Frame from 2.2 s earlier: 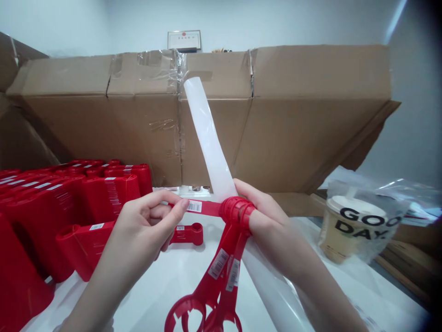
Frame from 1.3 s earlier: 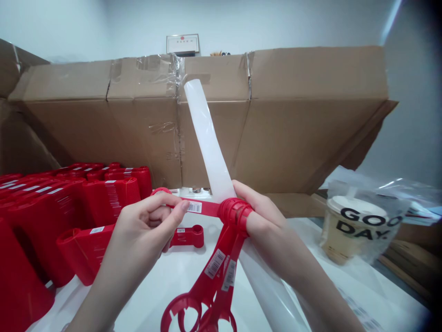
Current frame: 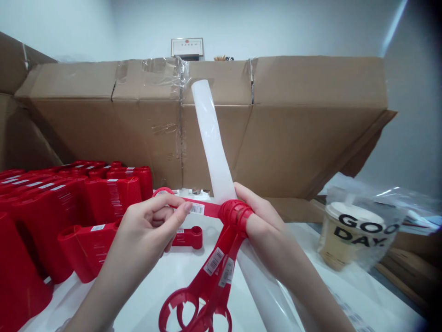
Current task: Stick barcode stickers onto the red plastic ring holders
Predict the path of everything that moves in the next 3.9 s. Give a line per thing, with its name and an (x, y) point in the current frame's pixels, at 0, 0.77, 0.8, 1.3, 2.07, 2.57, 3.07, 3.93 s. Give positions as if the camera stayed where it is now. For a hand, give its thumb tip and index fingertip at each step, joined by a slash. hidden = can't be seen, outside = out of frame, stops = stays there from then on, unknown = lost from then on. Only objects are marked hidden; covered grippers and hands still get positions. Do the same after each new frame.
bunch of red plastic ring holders: (217, 254) (216, 255) (216, 255) (212, 245) (214, 238) (227, 248) (243, 240) (267, 229)
empty white backing sheet: (224, 189) (223, 189) (223, 189) (224, 181) (223, 182) (229, 173) (150, 188) hidden
small barcode sticker: (198, 209) (195, 207) (195, 208) (192, 202) (194, 200) (213, 225) (228, 223) (248, 219)
left hand: (192, 199)/(187, 217) (193, 201)/(184, 218) (193, 202)/(184, 218) (175, 187)/(157, 191) (161, 183)/(157, 183) (159, 235)/(171, 255) (155, 178)/(161, 185) (158, 326)/(174, 323)
right hand: (223, 205)/(210, 201) (223, 207)/(212, 206) (223, 207)/(212, 206) (221, 199)/(217, 199) (217, 195)/(211, 188) (225, 201)/(215, 176) unknown

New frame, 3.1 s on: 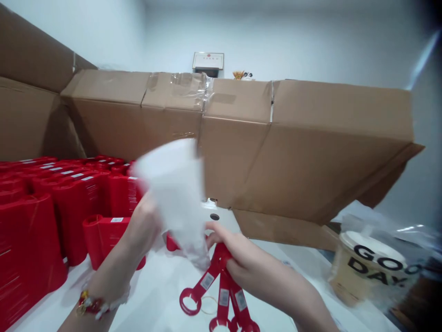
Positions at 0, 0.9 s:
bunch of red plastic ring holders: (258, 255) (280, 248)
small barcode sticker: (244, 236) (262, 236)
left hand: (182, 185)/(185, 191) (163, 327)/(177, 327)

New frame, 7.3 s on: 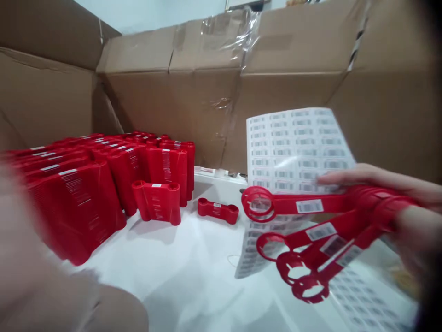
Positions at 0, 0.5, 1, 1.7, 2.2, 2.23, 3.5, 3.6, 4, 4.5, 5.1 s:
bunch of red plastic ring holders: hidden hidden (320, 237) (314, 243) (304, 247) (303, 247) (293, 246) (293, 246) (298, 255) (303, 257) (305, 246)
barcode sticker sheet: hidden hidden (280, 186) (271, 192) (293, 185) (295, 186) (271, 189) (274, 185) (288, 187) stops
small barcode sticker: hidden hidden (303, 210) (297, 219) (286, 227) (285, 227) (279, 236) (281, 232) (283, 245) (286, 245) (289, 221)

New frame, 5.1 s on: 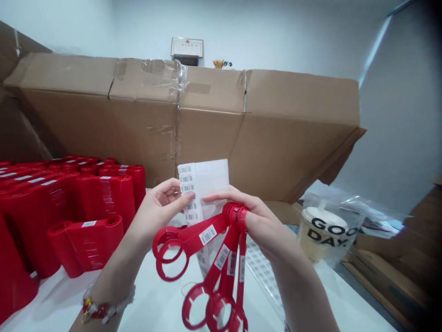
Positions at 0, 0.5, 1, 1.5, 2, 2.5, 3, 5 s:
bunch of red plastic ring holders: (218, 256) (221, 261) (209, 259) (203, 258) (204, 257) (203, 256) (200, 257) (222, 238)
barcode sticker sheet: (205, 201) (207, 202) (206, 201) (204, 199) (206, 198) (204, 197) (199, 200) (222, 200)
small barcode sticker: (208, 235) (211, 249) (199, 246) (194, 242) (194, 240) (194, 242) (190, 244) (204, 231)
small barcode sticker: hidden hidden (185, 182) (184, 182) (183, 172) (171, 161) (163, 157) (142, 151)
small barcode sticker: hidden hidden hidden hidden hidden (186, 185) (181, 188) (163, 172)
left hand: (198, 192)/(195, 191) (200, 198)/(199, 191) (184, 181)/(179, 186) (183, 180)/(175, 187) (186, 183)/(177, 176) (186, 183)/(169, 166) (181, 186)/(164, 163) (177, 197)/(141, 156)
right hand: (225, 211)/(203, 199) (229, 220)/(200, 204) (229, 222)/(195, 205) (222, 219)/(193, 199) (223, 217)/(195, 195) (221, 219)/(192, 195) (217, 222)/(187, 197) (243, 219)/(214, 178)

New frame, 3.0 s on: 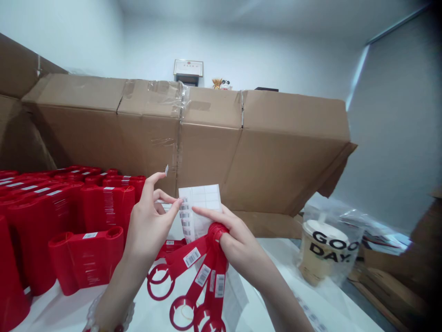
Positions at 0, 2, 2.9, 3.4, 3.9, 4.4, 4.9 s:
bunch of red plastic ring holders: (202, 270) (223, 250) (221, 257) stops
barcode sticker sheet: (201, 212) (223, 212) (226, 209) stops
small barcode sticker: (192, 257) (205, 243) (204, 246) (204, 248) stops
small barcode sticker: (166, 170) (149, 165) (183, 190) stops
small barcode sticker: (184, 200) (167, 184) (207, 229) stops
left hand: (183, 198)/(167, 175) (180, 209)/(147, 169) (208, 220)/(181, 194) (205, 221)/(178, 195) (203, 219)/(178, 195) (204, 220)/(179, 197) (203, 223)/(179, 195)
right hand: (218, 234)/(189, 209) (243, 232)/(215, 191) (244, 233)/(216, 189) stops

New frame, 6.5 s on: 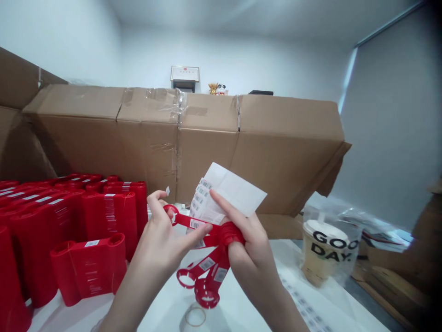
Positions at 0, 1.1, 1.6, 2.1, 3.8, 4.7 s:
bunch of red plastic ring holders: (212, 249) (299, 239) (226, 223) (162, 273) outside outside
barcode sticker sheet: (224, 205) (173, 307) outside outside outside hidden
small barcode sticker: (168, 191) (183, 204) hidden hidden hidden hidden
small barcode sticker: (197, 224) (285, 215) (225, 200) (161, 260) hidden hidden
left hand: (204, 219)/(166, 196) (200, 235)/(182, 207) (198, 222)/(222, 235) unknown
right hand: (235, 235)/(213, 190) (308, 218)/(295, 182) (254, 214)/(242, 203) (200, 276)/(169, 274) outside outside

